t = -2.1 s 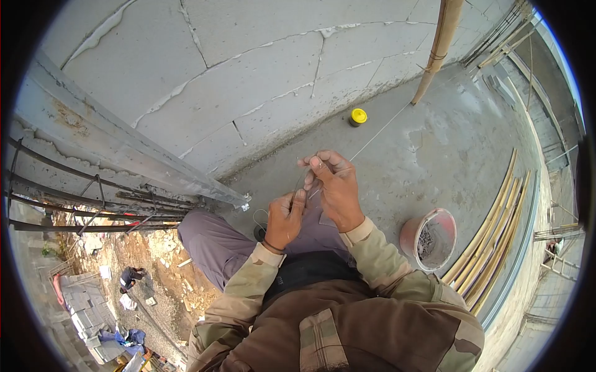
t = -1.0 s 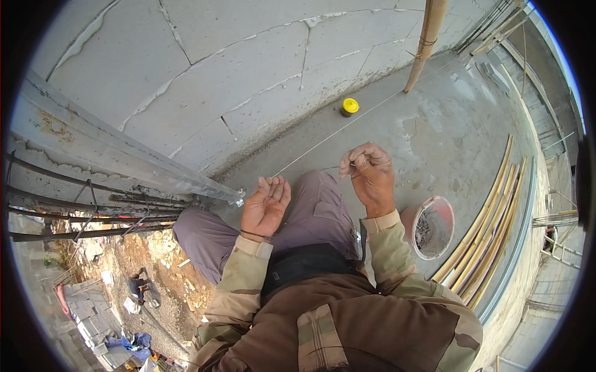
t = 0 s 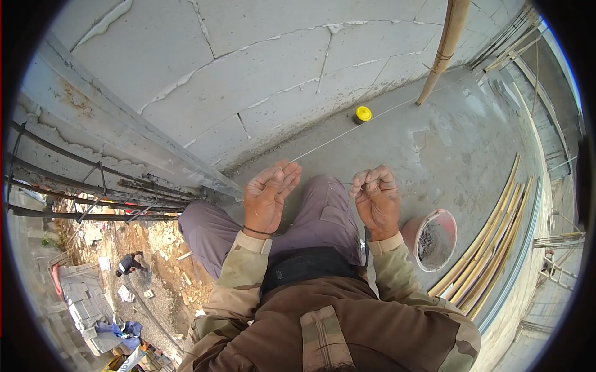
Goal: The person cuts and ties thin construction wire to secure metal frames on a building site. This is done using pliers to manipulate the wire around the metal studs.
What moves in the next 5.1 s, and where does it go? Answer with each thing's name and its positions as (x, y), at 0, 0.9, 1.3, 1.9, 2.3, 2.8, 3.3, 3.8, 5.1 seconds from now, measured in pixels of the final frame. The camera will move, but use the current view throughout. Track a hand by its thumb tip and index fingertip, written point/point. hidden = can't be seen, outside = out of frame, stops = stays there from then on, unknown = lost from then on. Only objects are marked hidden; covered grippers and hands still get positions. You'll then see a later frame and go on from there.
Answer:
thin white string: (307, 153) (305, 151) (300, 150) (274, 154) (323, 168) (321, 157) (319, 161) (310, 168) (317, 178)
small metal nail: hidden hidden hidden hidden (289, 179) (273, 177) (278, 183) (269, 193) (300, 193)
left hand: (279, 173)/(285, 163) (263, 175)/(277, 162) (259, 170)/(268, 160) (241, 161)/(254, 157) (286, 186)/(282, 161) (274, 183)/(272, 172) (276, 188)/(275, 174) (266, 195)/(267, 197) (297, 196)/(302, 196)
right hand: (375, 183)/(374, 179) (370, 179)/(368, 177) (366, 181)/(364, 178) (300, 259)/(296, 259) (310, 196)/(308, 188) (285, 188)/(284, 176) (288, 189)/(283, 184) (283, 198)/(280, 192) (307, 192)/(307, 193)

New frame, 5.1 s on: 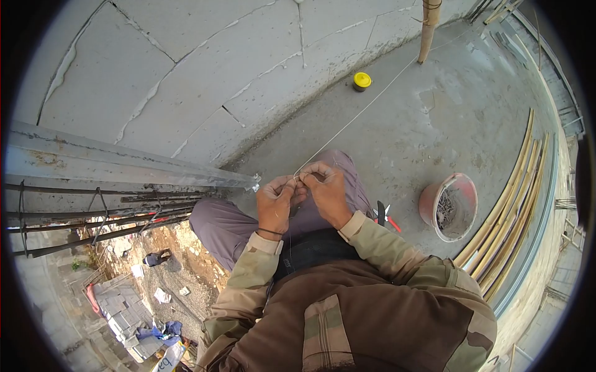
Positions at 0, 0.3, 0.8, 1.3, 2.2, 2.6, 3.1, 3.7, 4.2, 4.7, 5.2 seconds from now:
thin white string: (311, 158) (311, 156) (292, 160) (280, 168) (294, 164) (301, 163) (303, 164) (302, 163) (312, 155) (317, 152) (311, 159)
small metal nail: (295, 177) (296, 175) (285, 184) hidden hidden hidden hidden hidden hidden hidden hidden
left hand: (292, 181)/(298, 179) (290, 179)/(295, 175) (279, 174)/(282, 174) (273, 180)/(275, 182) (282, 178)/(286, 178) (289, 179)/(291, 180) (290, 178)/(289, 182) (290, 178)/(290, 181) (289, 179)/(289, 183) (292, 184)/(299, 187) (292, 178)/(300, 180)
right hand: (303, 175)/(303, 176) (303, 173)/(303, 174) (295, 194)/(294, 190) (288, 189)/(283, 183) (295, 186)/(297, 172) (293, 189)/(292, 186) (297, 191)/(295, 189) (293, 192)/(293, 190) (295, 194)/(295, 171) (293, 197)/(285, 185) (294, 192)/(286, 187)

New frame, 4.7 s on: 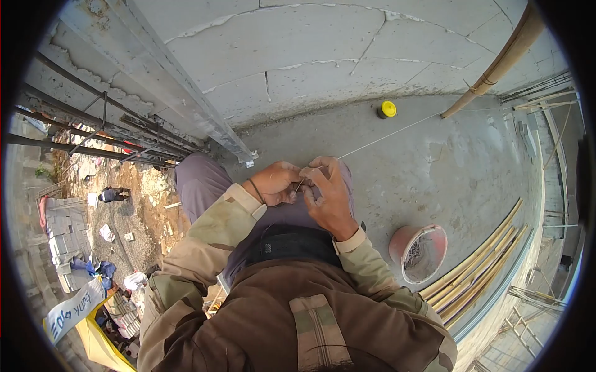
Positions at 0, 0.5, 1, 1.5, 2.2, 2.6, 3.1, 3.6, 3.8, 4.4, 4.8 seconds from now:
thin white string: (345, 155) (336, 159) (324, 160) (315, 152) (314, 142) (317, 141) (321, 151) (322, 153) (323, 152) (327, 159) (341, 156)
left hand: (305, 175)/(310, 180) (307, 169)/(313, 174) (308, 164)/(310, 170) (302, 155)/(305, 162) (297, 146)/(299, 152) (300, 145)/(302, 152) (301, 156)/(303, 162) (305, 156)/(304, 162) (306, 155)/(305, 162) (305, 163)/(307, 165) (308, 171)/(310, 167)
right hand: (306, 187)/(307, 173) (309, 183)/(305, 175) (310, 180)/(312, 179) (311, 174)/(315, 173) (310, 162)/(312, 162) (311, 164)/(312, 162) (315, 183)/(319, 170) (302, 190)/(307, 175) (306, 188)/(308, 177) (309, 182)/(310, 178) (317, 172)/(321, 171)

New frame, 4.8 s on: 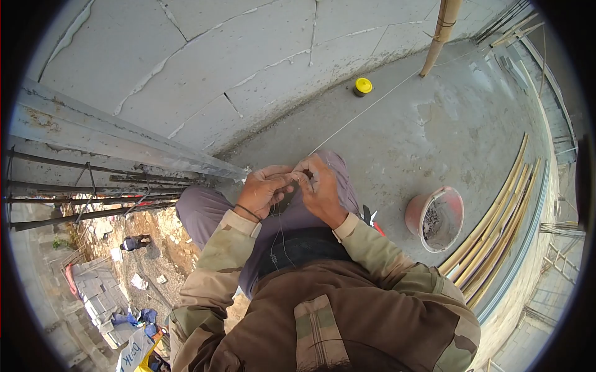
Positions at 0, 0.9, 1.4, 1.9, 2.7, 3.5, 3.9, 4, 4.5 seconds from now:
thin white string: (315, 151) (325, 141) (334, 149) (333, 153) (355, 147) (334, 147) (323, 144) (320, 143) (326, 141)
small metal nail: hidden (285, 175) (294, 164) (291, 160) (308, 157) hidden hidden hidden hidden
left hand: (288, 175)/(290, 170) (282, 176)/(278, 170) (291, 169)/(277, 161) (291, 170)/(284, 165) (303, 168)/(295, 162) (290, 177)/(295, 176) (278, 168)/(284, 168) (276, 166)/(282, 166) (283, 168)/(291, 165)
right hand: (295, 174)/(298, 171) (294, 169)/(296, 166) (298, 163)/(300, 163) (298, 166)/(296, 164) (310, 171)/(316, 168) (295, 190)/(301, 184) (293, 186)/(302, 181) (292, 186)/(301, 180) (297, 180)/(305, 176)

